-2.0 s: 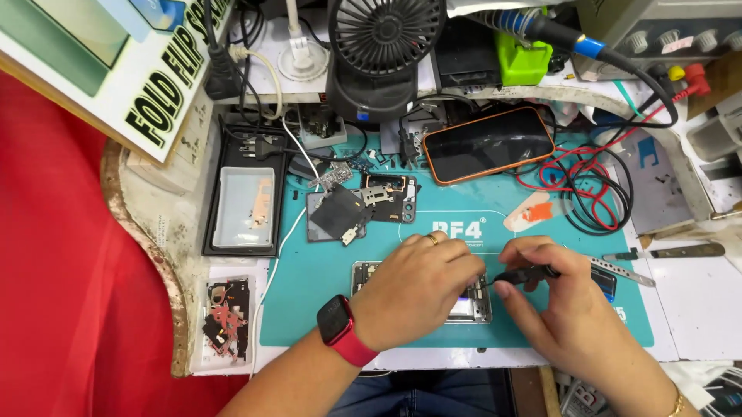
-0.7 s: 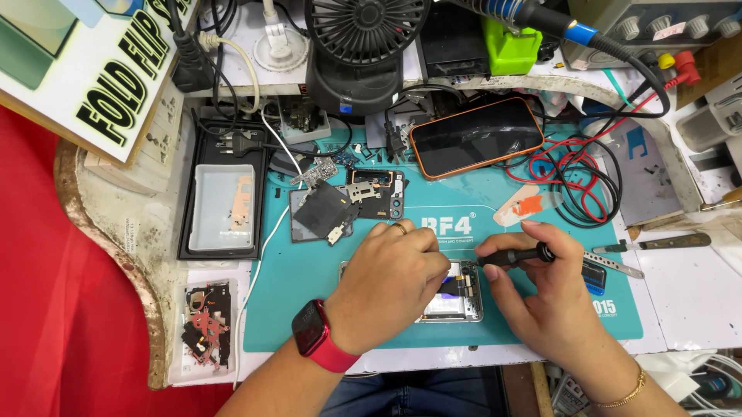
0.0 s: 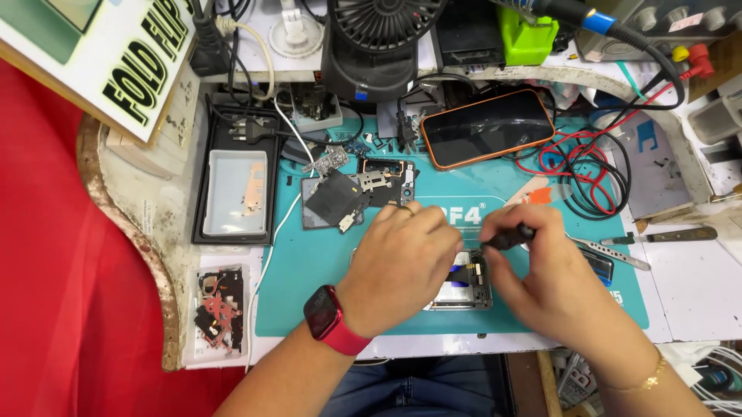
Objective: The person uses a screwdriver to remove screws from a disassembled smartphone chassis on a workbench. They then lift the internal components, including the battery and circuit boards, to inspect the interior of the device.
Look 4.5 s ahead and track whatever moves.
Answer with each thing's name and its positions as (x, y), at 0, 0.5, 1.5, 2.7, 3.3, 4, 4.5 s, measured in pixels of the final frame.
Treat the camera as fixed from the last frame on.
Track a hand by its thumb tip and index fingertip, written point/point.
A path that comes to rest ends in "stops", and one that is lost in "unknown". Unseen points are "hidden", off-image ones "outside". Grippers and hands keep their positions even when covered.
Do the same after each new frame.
black screwdriver with orange tip: (507, 239) (503, 245) (516, 242) (569, 226) (537, 247) (567, 210) (571, 218)
left hand: (457, 240)/(439, 255) (310, 302)/(312, 276) (562, 349)/(529, 350) (459, 240)/(453, 254) (398, 188)/(418, 187) (426, 196)/(431, 200) (451, 291)/(461, 258)
right hand: (490, 255)/(502, 224) (480, 265)/(510, 232) (490, 268)/(505, 236) (550, 242)/(608, 208) (544, 261)/(537, 227) (588, 234)/(572, 197) (492, 295)/(487, 274)

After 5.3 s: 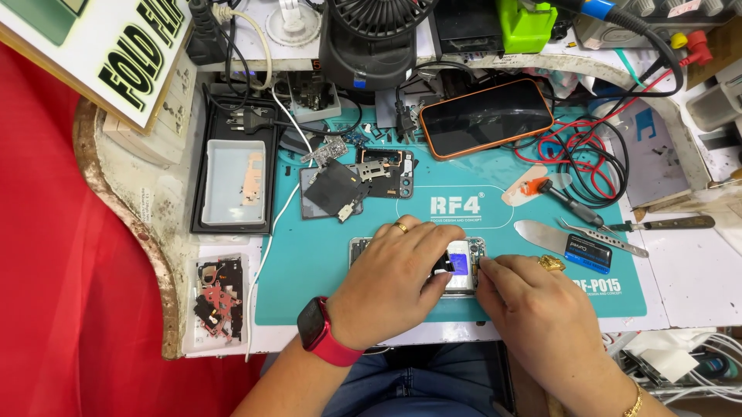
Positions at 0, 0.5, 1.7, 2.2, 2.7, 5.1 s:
opened silver flip phone chassis: (417, 268) (417, 268) (417, 268) (417, 268) (417, 268) outside
small narrow circuit board: (478, 262) (478, 262) (478, 262) (519, 197) (446, 174) (446, 174)
left hand: (441, 275)/(458, 242) (442, 273)/(458, 241) (442, 273)/(459, 235) (286, 232)/(276, 211) (296, 233)/(288, 214) (312, 216)/(291, 197)
right hand: (481, 273)/(483, 263) (487, 275)/(491, 249) (495, 286)/(493, 268) (531, 214)/(526, 208) (480, 201)/(474, 183) outside

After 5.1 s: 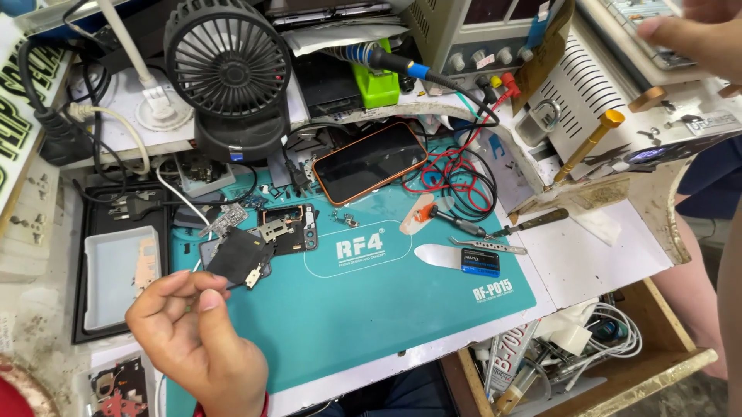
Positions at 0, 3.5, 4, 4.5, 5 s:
gray phone motherboard: (228, 219) (228, 219) (228, 219) (229, 208) (347, 292)
left hand: (207, 295)/(181, 282) (193, 244)/(208, 222) (198, 244)/(204, 203) (189, 229)/(208, 199) (317, 302)/(322, 284)

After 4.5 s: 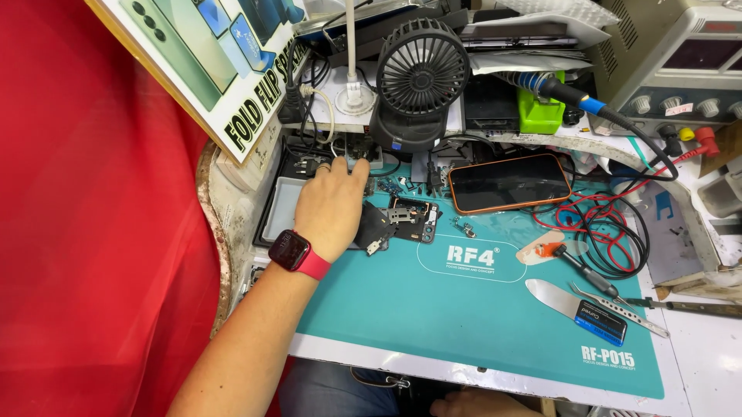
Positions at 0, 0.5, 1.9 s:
gray phone motherboard: (370, 186) (444, 285) (452, 296)
left hand: (337, 193)/(357, 175) (416, 283)/(425, 270) (425, 306)/(423, 294)
right hand: outside outside (477, 401)/(461, 401)

